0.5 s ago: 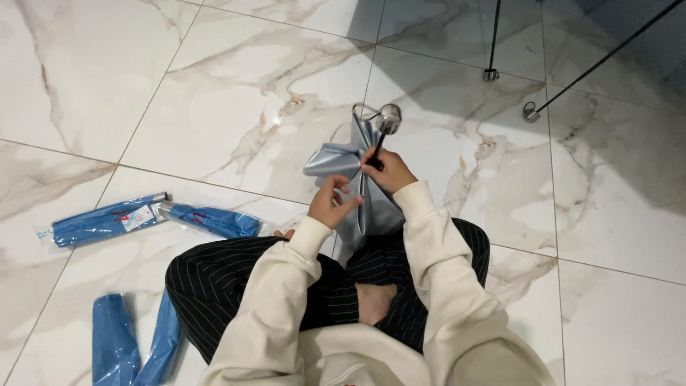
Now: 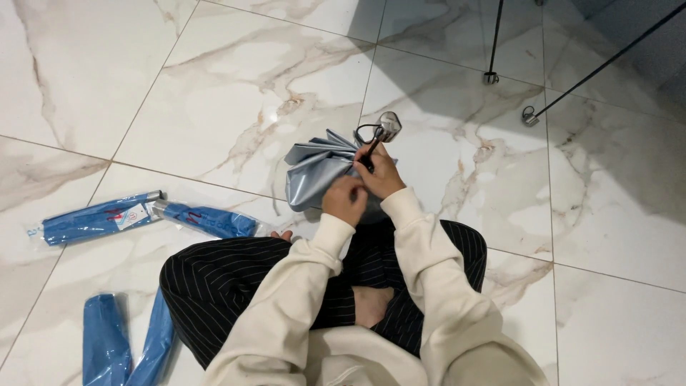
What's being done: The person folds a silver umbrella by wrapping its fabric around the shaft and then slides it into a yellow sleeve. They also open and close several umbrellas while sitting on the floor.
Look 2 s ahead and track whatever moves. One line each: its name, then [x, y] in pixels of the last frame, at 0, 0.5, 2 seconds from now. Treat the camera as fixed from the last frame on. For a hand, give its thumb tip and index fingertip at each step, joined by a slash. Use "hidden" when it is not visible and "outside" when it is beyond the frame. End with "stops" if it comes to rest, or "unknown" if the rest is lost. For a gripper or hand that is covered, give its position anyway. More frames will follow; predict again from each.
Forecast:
left hand: [362, 189]/[364, 185] [342, 190]/[340, 180] [310, 195]/[315, 188]

